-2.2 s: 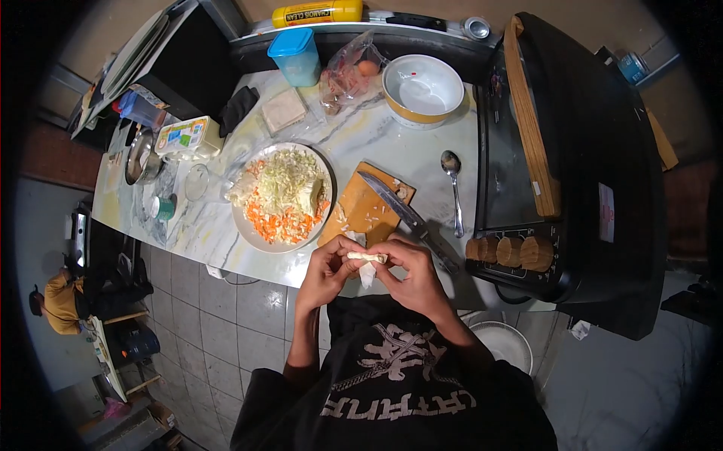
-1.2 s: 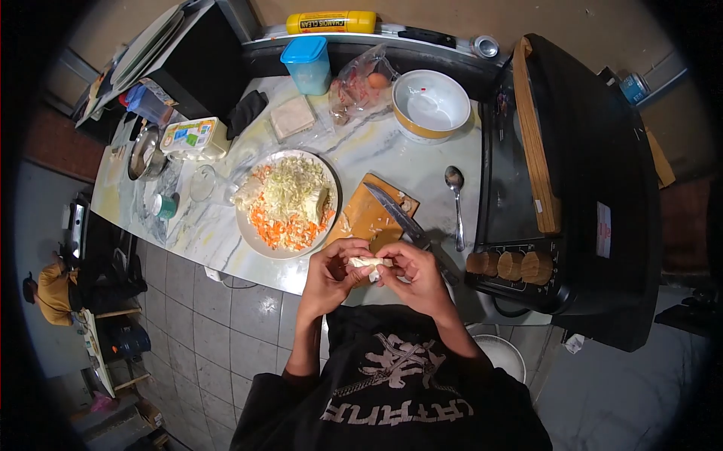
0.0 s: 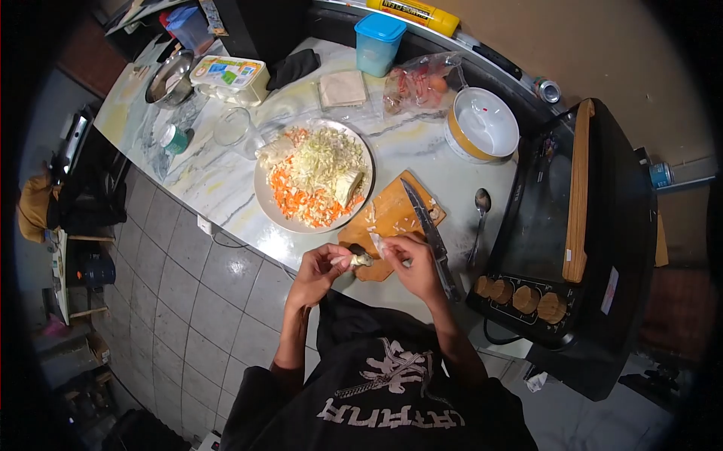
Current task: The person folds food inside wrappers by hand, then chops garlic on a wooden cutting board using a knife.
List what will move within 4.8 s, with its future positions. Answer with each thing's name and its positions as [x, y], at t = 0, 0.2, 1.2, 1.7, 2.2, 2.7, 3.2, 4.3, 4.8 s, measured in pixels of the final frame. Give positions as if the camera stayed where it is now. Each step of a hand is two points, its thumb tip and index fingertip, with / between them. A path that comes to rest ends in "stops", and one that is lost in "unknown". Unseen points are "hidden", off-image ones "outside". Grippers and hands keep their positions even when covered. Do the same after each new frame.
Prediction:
pale garlic clove: [355, 260] [344, 249] [327, 247] [309, 249] [310, 251] [370, 247] [342, 220] [342, 242] [367, 239]
thin white piece of garlic skin: [378, 245] [378, 240] [364, 244] [331, 215] [320, 200] stops
left hand: [352, 262]/[352, 257] [347, 250]/[346, 245] [328, 258]/[321, 240] [310, 253]/[307, 239] [310, 256]/[307, 243] [373, 253]/[376, 239] [346, 226]/[344, 212] [344, 245]/[341, 237] [365, 243]/[371, 232]
right hand: [387, 252]/[386, 240] [383, 248]/[385, 234] [368, 240]/[369, 237] [333, 217]/[336, 215] [325, 197]/[327, 180] [394, 260]/[398, 238] [438, 264]/[447, 254] [439, 257]/[442, 253] [436, 272]/[436, 264]

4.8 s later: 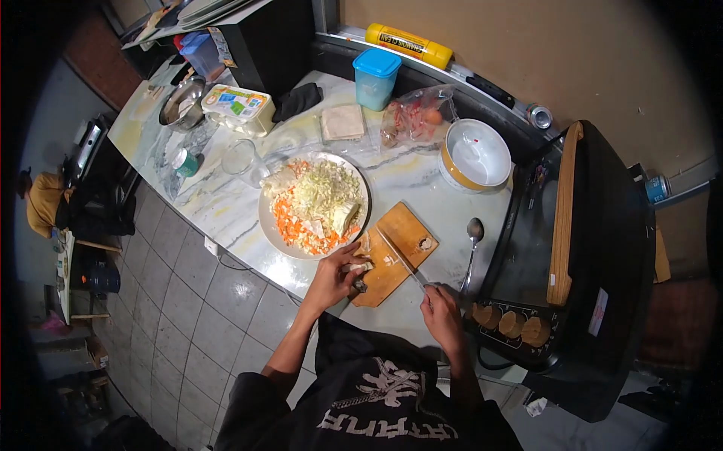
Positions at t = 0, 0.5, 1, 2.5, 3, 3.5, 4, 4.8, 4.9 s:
pale garlic clove: [360, 266] [362, 279] [351, 273] [349, 290] [341, 291] [341, 287] [323, 272] [369, 268] [371, 268]
kitchen knife: [415, 273] [410, 276] [410, 277] [391, 301] [388, 304] [396, 301] [384, 303] [398, 287] [397, 286]
left hand: [359, 271]/[364, 260] [364, 284]/[373, 276] [352, 275]/[357, 267] [350, 295]/[357, 287] [343, 295]/[350, 287] [343, 291]/[346, 282] [326, 275]/[326, 266] [364, 273]/[369, 262] [365, 273]/[369, 262]
right hand: [427, 299]/[427, 291] [429, 303]/[430, 296] [431, 304]/[430, 286] [409, 333]/[409, 322] [408, 337]/[409, 327] [411, 332]/[411, 323] [400, 331]/[400, 324] [404, 316]/[406, 311] [403, 316]/[407, 309]

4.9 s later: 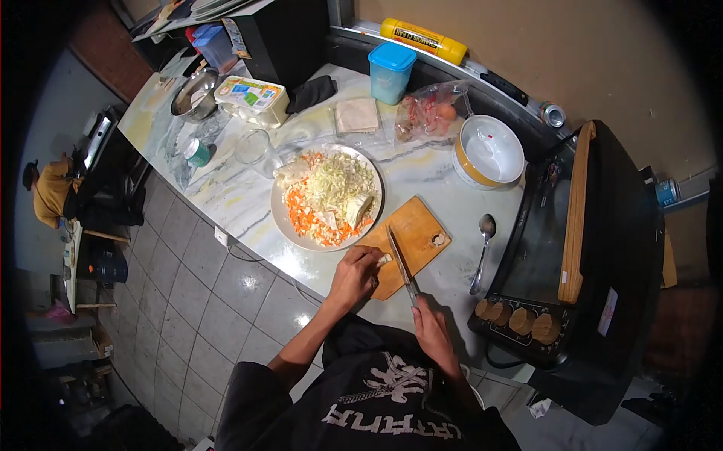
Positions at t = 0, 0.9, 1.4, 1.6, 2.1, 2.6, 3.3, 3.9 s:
pale garlic clove: [383, 260] [388, 261] [395, 258] [395, 258] [397, 258] [400, 254] stops
kitchen knife: [408, 280] [405, 279] [413, 273] [413, 274] [413, 271] [411, 269] stops
left hand: [376, 266]/[381, 255] [379, 270]/[384, 256] [386, 269]/[394, 257] [385, 270]/[396, 259] [387, 268]/[399, 256] [392, 264]/[403, 253] stops
right hand: [413, 311]/[418, 303] [410, 309]/[415, 306] [414, 306]/[421, 306] [417, 299]/[420, 308] [415, 292]/[417, 302] [415, 291]/[417, 301] [414, 289]/[418, 297] [412, 285]/[418, 295]

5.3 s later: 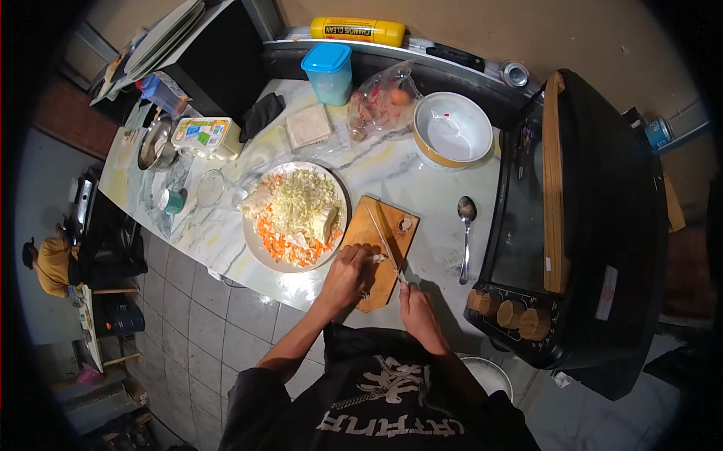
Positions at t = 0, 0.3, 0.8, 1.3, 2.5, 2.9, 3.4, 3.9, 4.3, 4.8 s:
pale garlic clove: [377, 258] [379, 259] [379, 261] [367, 252] [359, 256] [372, 264] [374, 266] [378, 262] [378, 263] [379, 269]
kitchen knife: [395, 265] [395, 265] [399, 260] [401, 259] [401, 250] [396, 246] stops
left hand: [372, 265]/[373, 252] [373, 268]/[375, 253] [370, 274]/[371, 259] [354, 274]/[360, 249] [354, 255]/[360, 247] [366, 262]/[370, 259] [368, 266]/[373, 261] [369, 271]/[370, 257] [373, 274]/[370, 253] [372, 278]/[373, 255]
right hand: [401, 284]/[404, 294] [398, 285]/[401, 296] [403, 276]/[405, 290] [403, 277]/[408, 289] [403, 265]/[417, 266] [379, 269]/[385, 257] [379, 271]/[381, 264] [377, 275]/[382, 264] [374, 282]/[380, 263] [376, 287]/[380, 260]

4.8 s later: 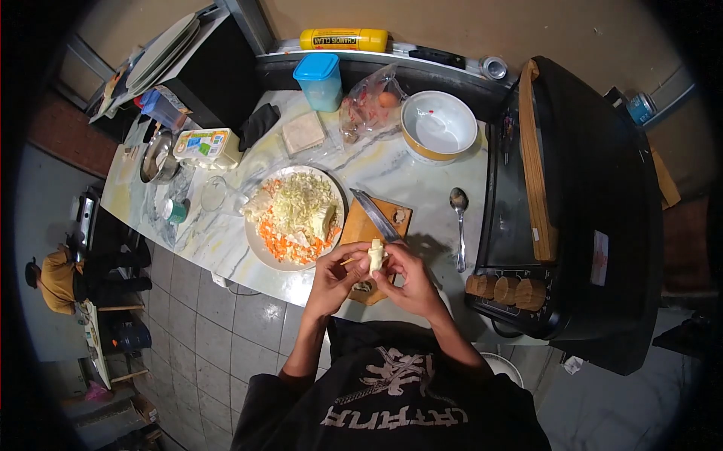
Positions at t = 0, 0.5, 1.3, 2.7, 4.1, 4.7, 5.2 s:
pale garlic clove: [376, 256] [373, 257] [380, 267] [381, 274] [377, 262] [382, 264] [385, 266]
left hand: [370, 264]/[369, 243] [372, 265]/[368, 246] [375, 276]/[374, 259] [372, 272]/[363, 270] [370, 267]/[369, 256] [375, 270]/[374, 262] [371, 271]/[373, 263]
right hand: [374, 274]/[377, 247] [377, 270]/[373, 259] [385, 274]/[372, 256] [382, 277]/[379, 261] [385, 271]/[379, 253] [386, 270]/[385, 258] [387, 275]/[385, 263]

